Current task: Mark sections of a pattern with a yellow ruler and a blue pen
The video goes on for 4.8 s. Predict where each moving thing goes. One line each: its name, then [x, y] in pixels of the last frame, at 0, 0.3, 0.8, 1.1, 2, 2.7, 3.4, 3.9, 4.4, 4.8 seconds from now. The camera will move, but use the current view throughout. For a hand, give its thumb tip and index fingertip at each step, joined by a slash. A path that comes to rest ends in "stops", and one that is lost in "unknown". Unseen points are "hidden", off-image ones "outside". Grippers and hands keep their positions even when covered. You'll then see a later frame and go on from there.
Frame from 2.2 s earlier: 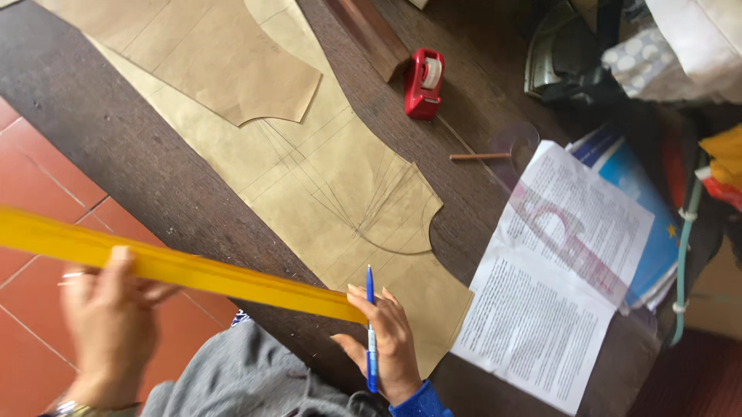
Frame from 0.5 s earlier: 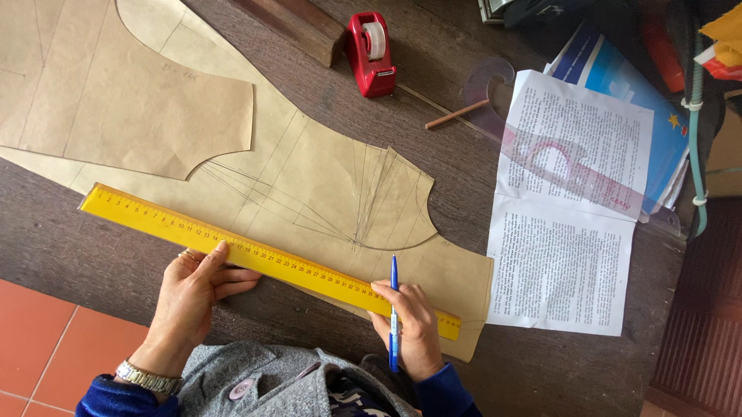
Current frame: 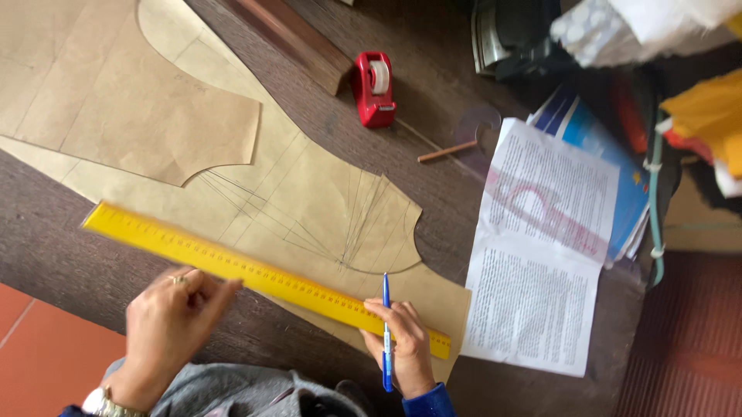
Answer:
yellow ruler: [271, 280] [251, 333] [319, 328] [321, 327] [325, 326] [325, 323] stops
blue pen: [386, 332] [393, 316] [423, 206] [421, 200] [427, 202] stops
left hand: [238, 282]/[215, 306] [280, 348]/[276, 306] [333, 328]/[314, 306] [332, 329]/[312, 312] [334, 318]/[337, 295] stops
right hand: [364, 325]/[366, 304] [377, 315]/[366, 299] [420, 210]/[401, 192] [403, 202]/[401, 183] stops

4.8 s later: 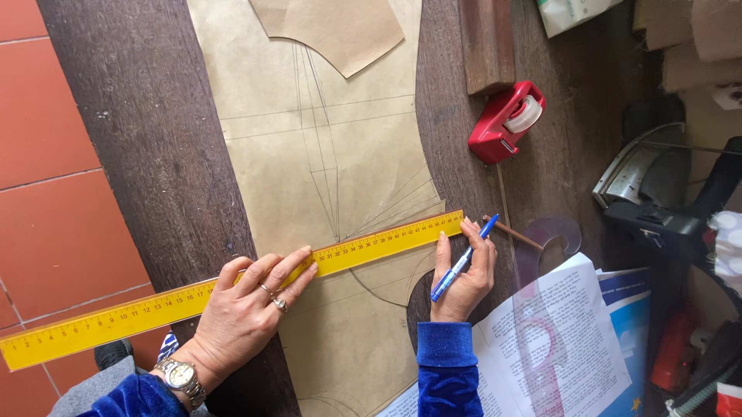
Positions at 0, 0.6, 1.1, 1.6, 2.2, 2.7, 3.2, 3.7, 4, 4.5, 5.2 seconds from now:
left hand: [286, 283]/[314, 264] [286, 285]/[314, 263] [286, 283]/[314, 263] [286, 283]/[314, 263] [286, 284]/[313, 263] [285, 311]/[315, 282] [231, 309]/[253, 287] [221, 304]/[253, 279] stops

